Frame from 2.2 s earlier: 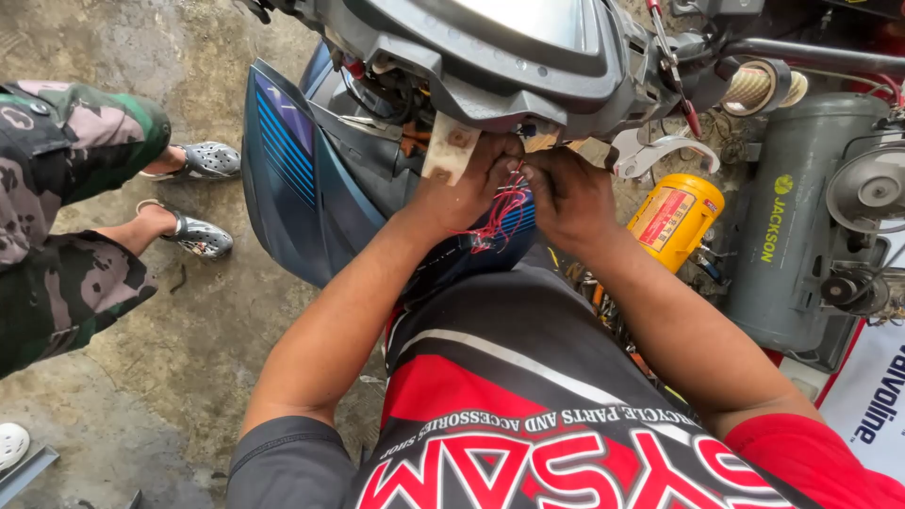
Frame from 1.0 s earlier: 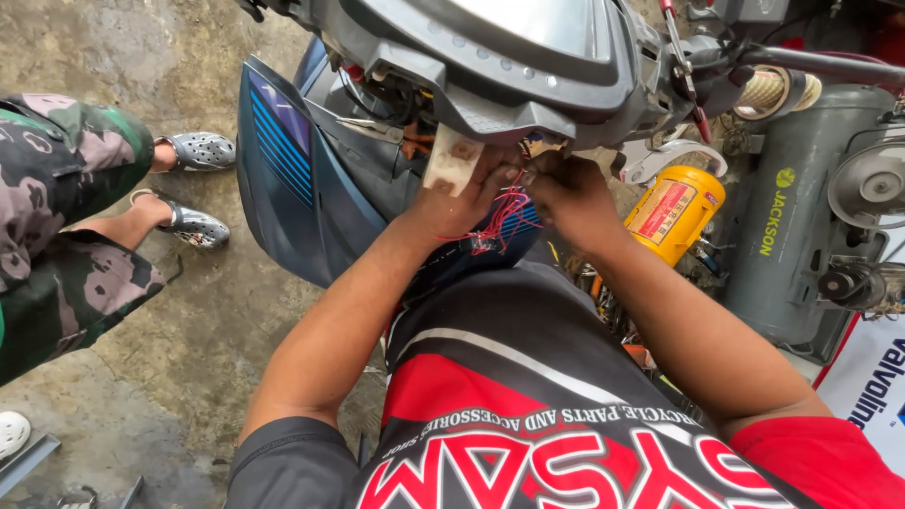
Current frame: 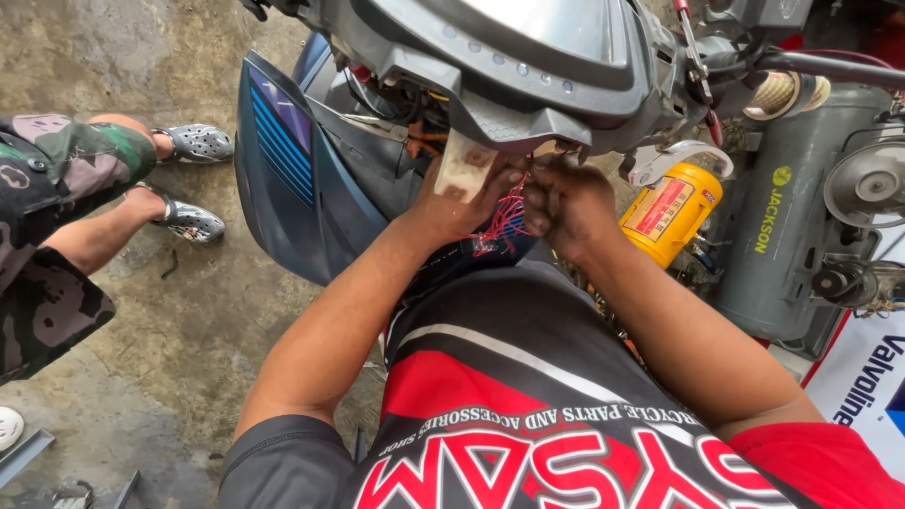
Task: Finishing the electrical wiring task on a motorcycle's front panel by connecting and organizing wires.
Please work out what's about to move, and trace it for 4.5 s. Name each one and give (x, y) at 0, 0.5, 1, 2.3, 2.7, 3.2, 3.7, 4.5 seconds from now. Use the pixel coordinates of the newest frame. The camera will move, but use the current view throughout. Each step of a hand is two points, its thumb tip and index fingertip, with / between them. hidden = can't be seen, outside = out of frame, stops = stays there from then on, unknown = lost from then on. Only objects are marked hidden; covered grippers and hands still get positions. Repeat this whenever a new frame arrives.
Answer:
red wire bundle with small black module: (502, 221) (505, 225) (501, 228) (510, 246) (504, 247) (496, 247) (489, 252) (510, 235)
left hand: (531, 169)/(520, 167) (520, 173)/(518, 167) (503, 169)/(487, 166) (495, 181)/(481, 179) (494, 176)/(487, 161) (491, 178)/(479, 168) (496, 182)/(491, 166) (490, 172)/(480, 177)
right hand: (537, 169)/(531, 178) (526, 177)/(526, 168) (516, 184)/(517, 175) (512, 161)/(505, 150) (514, 161)/(514, 149) (513, 162)/(511, 147) (518, 185)/(512, 148) (615, 261)/(615, 248)

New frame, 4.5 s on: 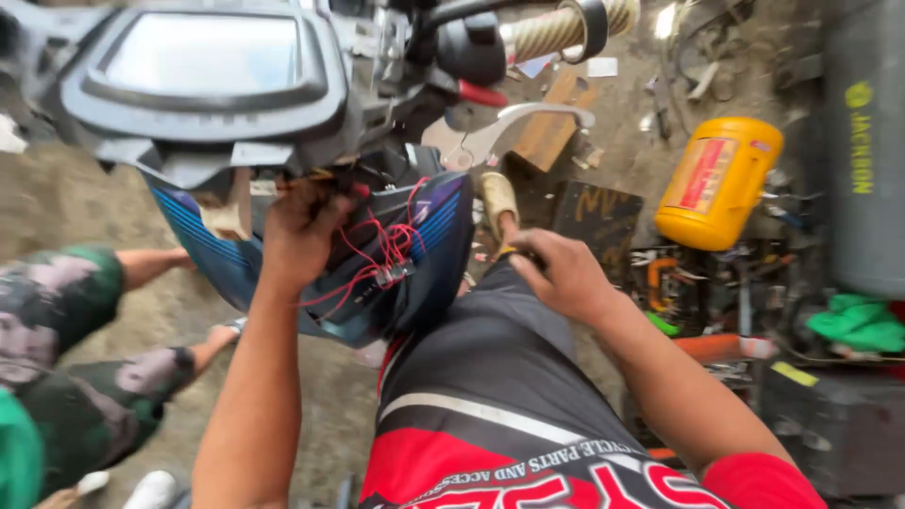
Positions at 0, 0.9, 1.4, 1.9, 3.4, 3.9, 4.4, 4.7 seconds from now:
red wire bundle with small black module: (385, 254) (353, 272) stops
left hand: (349, 200)/(345, 207) (250, 314)/(242, 299) (392, 357)/(393, 316) outside unknown
right hand: (514, 256)/(511, 242) (569, 86)/(547, 31) unknown

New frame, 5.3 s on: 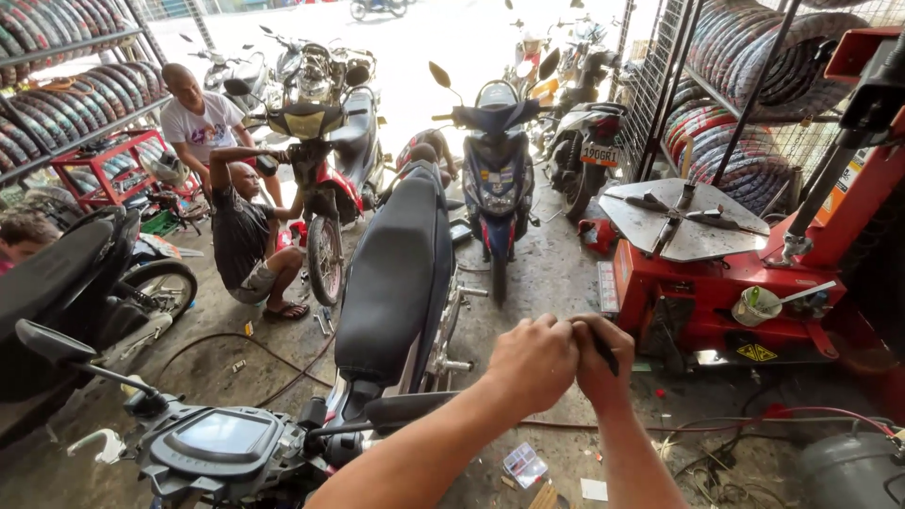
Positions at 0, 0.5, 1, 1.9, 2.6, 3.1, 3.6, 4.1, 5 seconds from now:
small black hand tool: (604, 351) (673, 340) outside outside outside outside outside outside hidden
left hand: (572, 339)/(564, 343) outside (454, 444)/(465, 416) outside outside (275, 508)/(258, 506) outside outside outside
right hand: (579, 325)/(566, 333) (643, 312)/(637, 315) outside/(545, 495) outside outside outside outside outside outside

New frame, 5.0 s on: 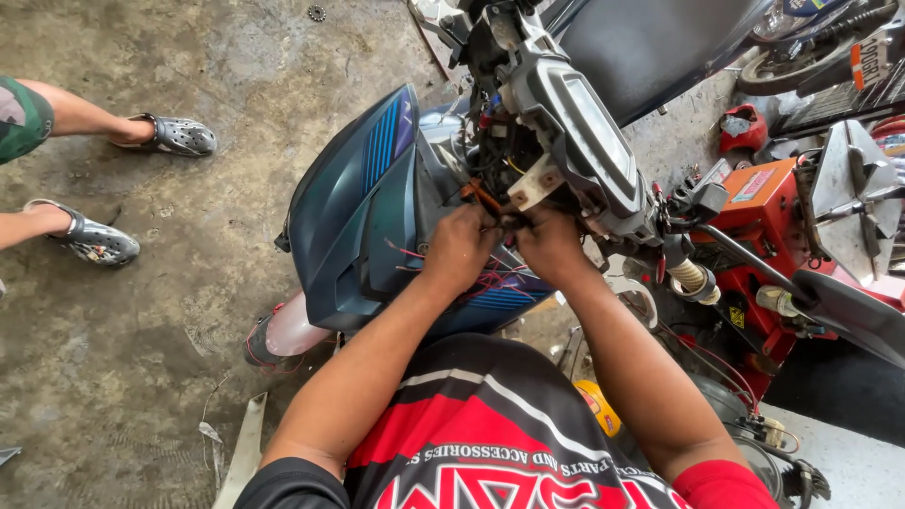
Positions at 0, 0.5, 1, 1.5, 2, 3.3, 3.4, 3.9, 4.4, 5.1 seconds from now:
red wire bundle with small black module: (488, 279) (491, 279) (467, 277) (472, 281) (472, 282) (468, 278) (474, 281) (482, 284) (481, 286) (473, 285)
left hand: (493, 231)/(489, 223) (501, 233)/(504, 225) (506, 235)/(501, 232) (503, 224)/(494, 235) (501, 233)/(501, 238) (506, 222)/(493, 233) (509, 226)/(498, 242) (512, 233)/(499, 239) (496, 213)/(485, 212) (506, 231)/(499, 243)
right hand: (513, 225)/(504, 216) (518, 210)/(518, 219) (518, 237)/(514, 213) (513, 235)/(517, 217) (525, 230)/(512, 222) (513, 240)/(526, 213) (515, 240)/(516, 223) (519, 215)/(517, 218) (500, 268)/(496, 251) (507, 247)/(506, 250)

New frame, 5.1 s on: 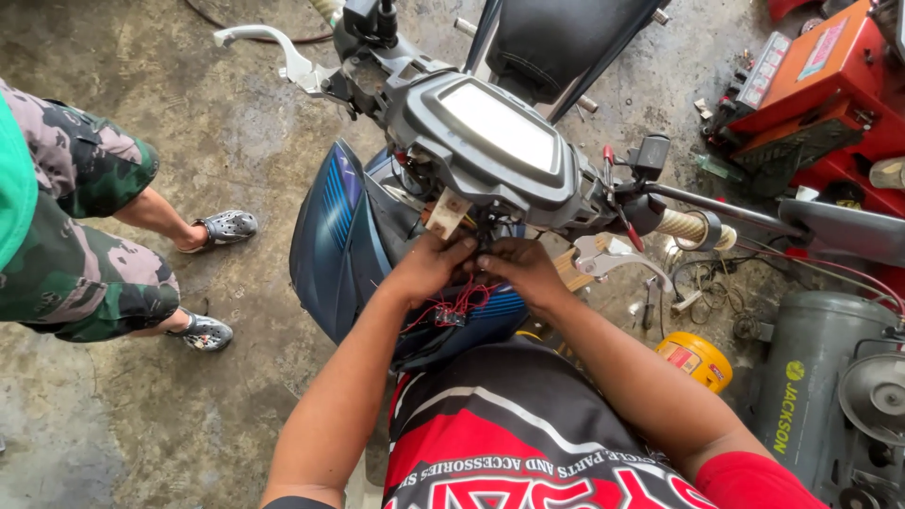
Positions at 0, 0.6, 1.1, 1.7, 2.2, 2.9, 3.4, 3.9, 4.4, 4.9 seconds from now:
red wire bundle with small black module: (460, 303) (483, 299) (488, 301) (482, 294) (471, 298) (466, 298) (474, 298) (484, 306) (479, 295) (480, 295)
left hand: (477, 240)/(477, 252) (490, 237)/(485, 244) (493, 238)/(488, 244) (460, 253)/(466, 247) (463, 243)/(454, 237) (480, 258)/(469, 254) (474, 250)/(481, 252) (498, 246)/(491, 262) (477, 276)/(475, 258) (469, 271)/(476, 263)
right hand: (477, 258)/(482, 259) (491, 265)/(496, 273) (496, 281)/(502, 285) (498, 259)/(492, 268) (491, 267)/(475, 251) (492, 263)/(480, 253) (494, 261)/(492, 261) (493, 277)/(497, 284) (485, 279)/(492, 284) (471, 246)/(475, 259)

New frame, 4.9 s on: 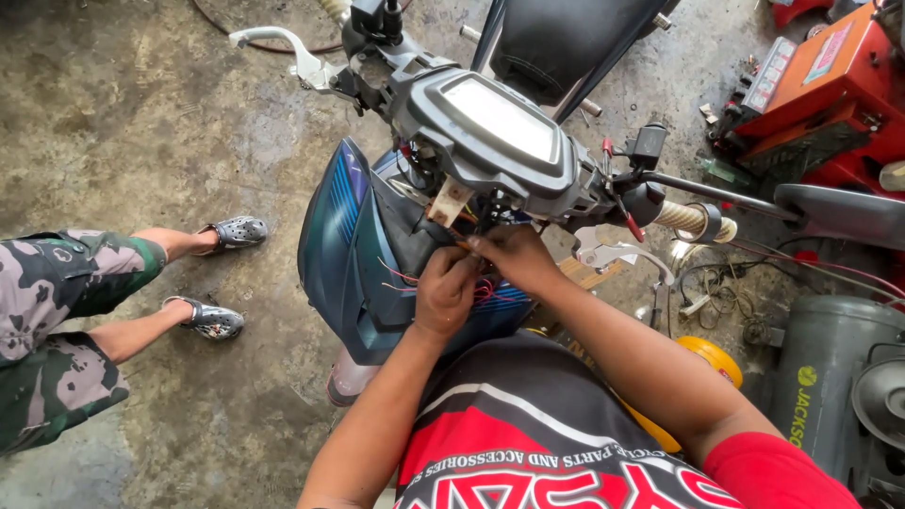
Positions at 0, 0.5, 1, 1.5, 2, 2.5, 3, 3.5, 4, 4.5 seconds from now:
red wire bundle with small black module: (484, 287) (481, 287) (485, 289) (485, 286) (488, 286) (486, 287) (492, 288) (484, 291) (485, 292) (502, 290)
left hand: (473, 263)/(479, 255) (470, 250)/(465, 256) (475, 271)/(476, 258) (467, 251)/(469, 262) (481, 271)/(480, 268) (474, 251)/(479, 262) (485, 262)/(485, 263) (478, 262)/(486, 267) (479, 263)/(479, 261) (498, 256)/(482, 251)
right hand: (475, 239)/(479, 253) (481, 240)/(486, 250) (478, 236)/(486, 249) (484, 235)/(489, 251) (482, 237)/(488, 251) (482, 236)/(487, 248) (482, 236)/(488, 250) (486, 238)/(484, 248) (507, 237)/(488, 253) (578, 310)/(565, 302)

